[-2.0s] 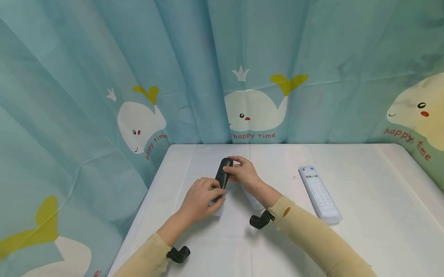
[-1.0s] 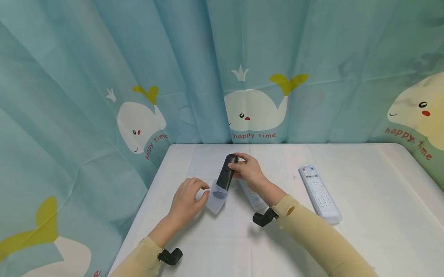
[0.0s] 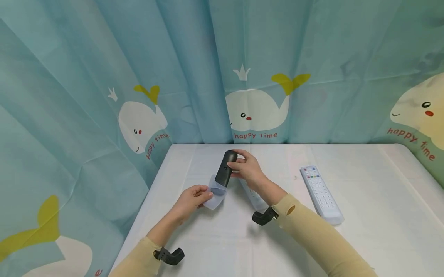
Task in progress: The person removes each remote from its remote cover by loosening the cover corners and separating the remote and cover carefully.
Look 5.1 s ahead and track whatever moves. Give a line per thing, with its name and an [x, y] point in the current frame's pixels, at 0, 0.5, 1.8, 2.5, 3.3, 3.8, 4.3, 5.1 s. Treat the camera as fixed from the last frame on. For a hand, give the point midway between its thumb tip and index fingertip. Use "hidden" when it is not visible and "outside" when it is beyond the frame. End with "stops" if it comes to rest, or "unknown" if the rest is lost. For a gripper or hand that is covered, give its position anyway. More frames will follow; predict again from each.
black remote control: [225, 171] [225, 169] [225, 171] [224, 173] [239, 161] [243, 162] [243, 163] [240, 165]
small translucent remote cover: [215, 195] [216, 195] [220, 201] [216, 203] [212, 204] [216, 194] [216, 191] [216, 191]
left hand: [212, 194] [213, 193] [218, 188] [215, 191] [210, 188] [214, 180] [215, 178] [211, 180]
right hand: [230, 157] [231, 156] [229, 158] [228, 162] [244, 151] [247, 153] [247, 155] [244, 157]

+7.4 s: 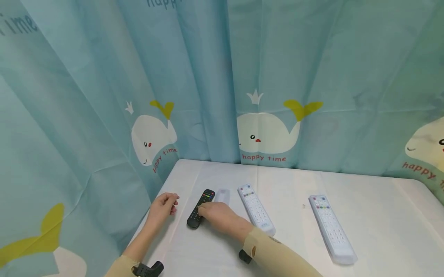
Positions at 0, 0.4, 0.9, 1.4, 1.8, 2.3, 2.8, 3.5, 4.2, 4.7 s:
white remote in translucent cover: [255, 210] [255, 210] [255, 210] [255, 210] [255, 210] [261, 217] [256, 218] [256, 212] [260, 204] [264, 195]
left hand: [176, 198] [190, 199] [213, 209] [240, 218] [250, 220] [251, 217] [249, 215] [251, 205] [255, 191] [257, 186]
right hand: [202, 217] [216, 211] [246, 204] [261, 200] [267, 200] [265, 206] [262, 209] [262, 204] [267, 191] [268, 187]

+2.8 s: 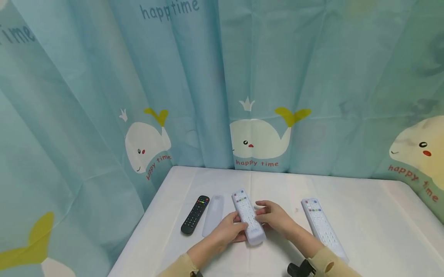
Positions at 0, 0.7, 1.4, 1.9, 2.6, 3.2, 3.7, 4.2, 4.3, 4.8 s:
white remote in translucent cover: [248, 218] [249, 210] [253, 202] [255, 193] [256, 194] [255, 205] [254, 221] [252, 222] [252, 221] [254, 211]
left hand: [244, 219] [245, 209] [249, 195] [251, 190] [251, 193] [244, 201] [250, 219] [249, 218] [249, 216] [251, 206]
right hand: [256, 213] [256, 208] [261, 195] [261, 191] [261, 194] [260, 206] [260, 221] [262, 211] [261, 211] [262, 204]

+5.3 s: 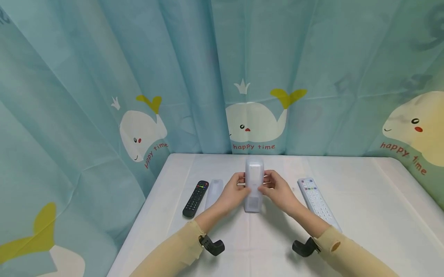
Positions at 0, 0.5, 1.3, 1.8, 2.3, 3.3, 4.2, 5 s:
left hand: [249, 181] [248, 181] [248, 166] stops
right hand: [260, 182] [259, 182] [259, 165] [258, 167] [258, 165] [259, 162] [258, 167] [257, 168]

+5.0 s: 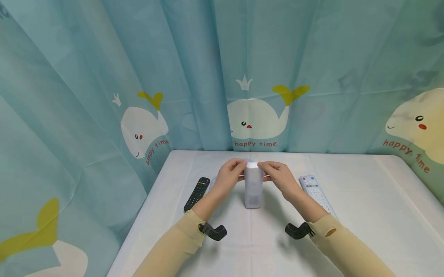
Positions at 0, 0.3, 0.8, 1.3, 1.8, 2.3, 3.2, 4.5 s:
left hand: [247, 163] [246, 163] [245, 172] [244, 172] [245, 171] [244, 171] [245, 180] [246, 182]
right hand: [258, 165] [258, 166] [259, 165] [259, 165] [264, 166] [263, 172] [263, 180] [264, 184]

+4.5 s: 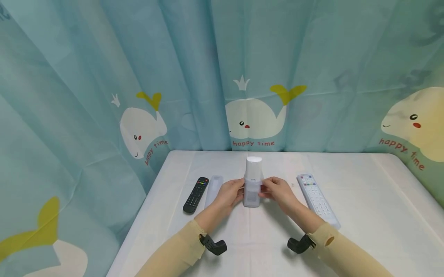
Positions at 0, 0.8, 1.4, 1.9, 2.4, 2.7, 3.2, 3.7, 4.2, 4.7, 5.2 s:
left hand: [245, 181] [244, 183] [242, 188] [242, 190] [242, 189] [243, 188] stops
right hand: [262, 183] [260, 182] [261, 187] [263, 191] [264, 185] [263, 164] [255, 163] [256, 162] stops

